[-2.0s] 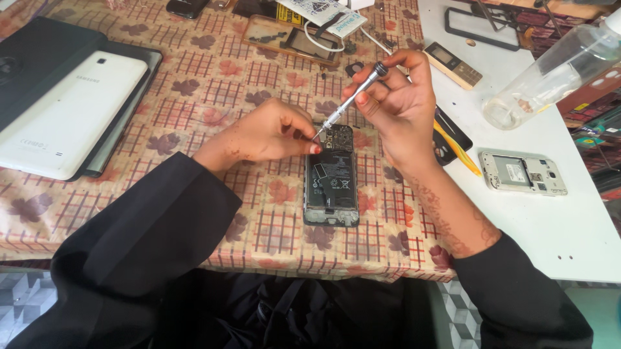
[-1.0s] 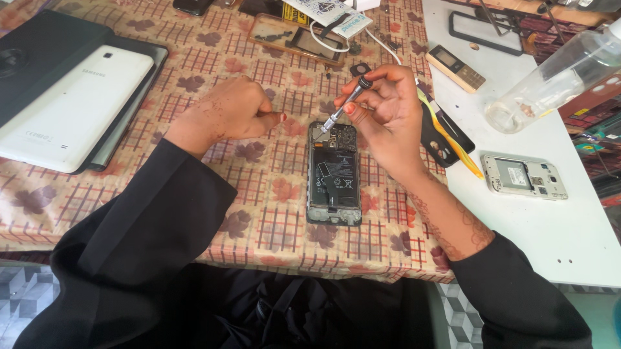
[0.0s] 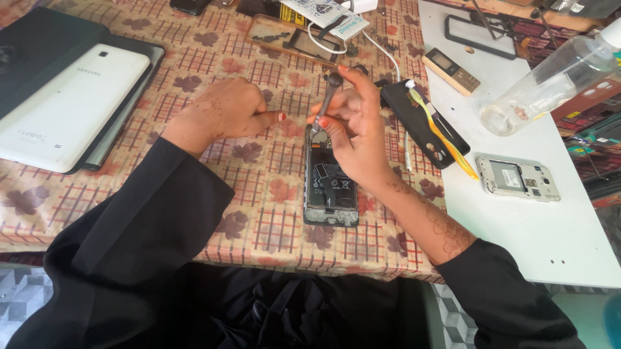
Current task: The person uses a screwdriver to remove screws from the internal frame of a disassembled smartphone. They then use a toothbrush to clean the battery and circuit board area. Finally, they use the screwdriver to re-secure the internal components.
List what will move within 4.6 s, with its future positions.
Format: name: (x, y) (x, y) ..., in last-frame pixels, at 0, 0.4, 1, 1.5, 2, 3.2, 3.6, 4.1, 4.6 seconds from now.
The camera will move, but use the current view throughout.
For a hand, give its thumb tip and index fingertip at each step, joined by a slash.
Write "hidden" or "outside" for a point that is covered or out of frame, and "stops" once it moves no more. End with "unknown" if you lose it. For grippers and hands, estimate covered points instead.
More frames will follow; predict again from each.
precision screwdriver: (325, 104) (320, 102) (327, 101) (324, 105) (340, 95) (365, 97) (364, 96) (334, 103) (331, 105)
left hand: (280, 118)/(247, 125) (272, 122)/(257, 108) (300, 144)/(308, 131) (300, 142)/(314, 131) (305, 147)/(309, 133) (313, 172)/(321, 111) (311, 127)/(321, 114) (313, 126)/(316, 118) (310, 128)/(315, 119)
right hand: (317, 118)/(340, 68) (314, 123)/(340, 70) (320, 120)/(348, 63) (318, 121)/(336, 70) (328, 109)/(361, 55) (361, 101)/(386, 71) (361, 99)/(385, 68) (323, 120)/(353, 67) (321, 124)/(345, 74)

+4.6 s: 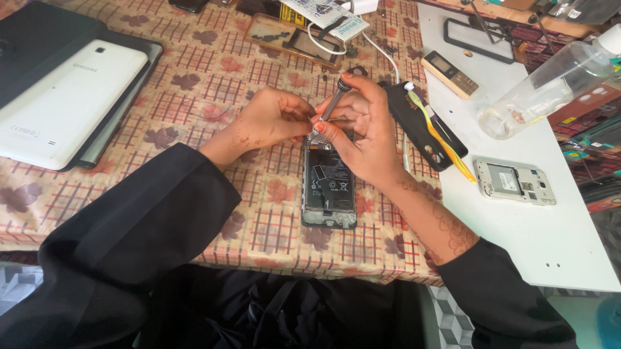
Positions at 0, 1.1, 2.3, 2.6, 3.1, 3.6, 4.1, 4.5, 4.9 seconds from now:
precision screwdriver: (331, 106) (310, 123) (323, 117) (314, 126) (318, 120) (320, 117) (320, 119) (323, 117) (315, 122)
right hand: (321, 125)/(346, 75) (304, 148)/(315, 111) (320, 127)/(327, 90) (312, 135)/(314, 105) (313, 133)/(323, 95) (317, 130)/(325, 90) (311, 138)/(326, 102) (319, 130)/(328, 93) (315, 135)/(315, 101)

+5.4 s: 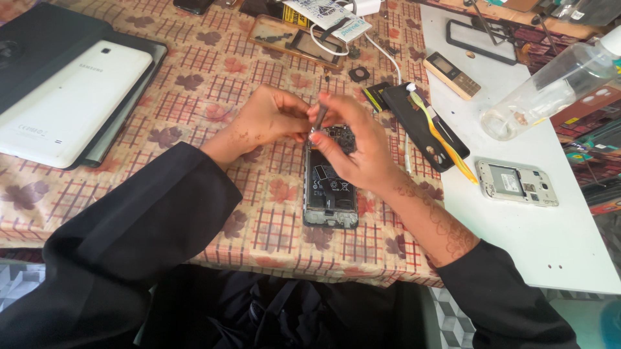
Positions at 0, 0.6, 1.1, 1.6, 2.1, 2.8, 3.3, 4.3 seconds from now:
phone circuit board: (333, 136) (332, 133) (327, 133) (321, 132) (321, 132) (319, 132) (316, 129) (312, 118)
right hand: (316, 138)/(323, 97) (312, 134)/(317, 98) (312, 128)/(320, 87) (326, 123)/(337, 87) (324, 125)/(333, 87) (325, 123)/(334, 85) (319, 125)/(336, 81) (326, 126)/(343, 87)

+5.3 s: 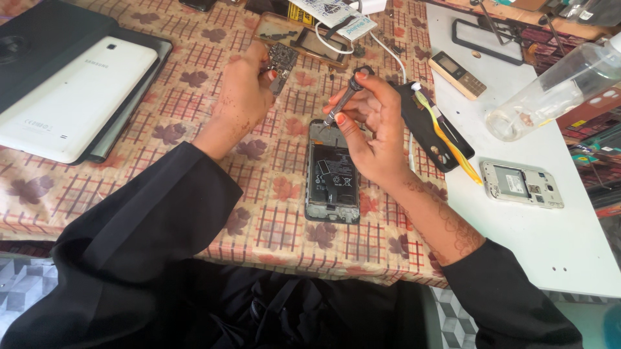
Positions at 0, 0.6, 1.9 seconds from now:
precision screwdriver: (343, 100) (339, 100) (333, 112)
phone circuit board: (280, 66) (282, 68) (291, 77)
left hand: (268, 73)/(266, 58) (266, 72)/(270, 57) (278, 79)/(278, 66)
right hand: (338, 117)/(359, 78) (335, 118)/(358, 78) (324, 123)/(344, 99)

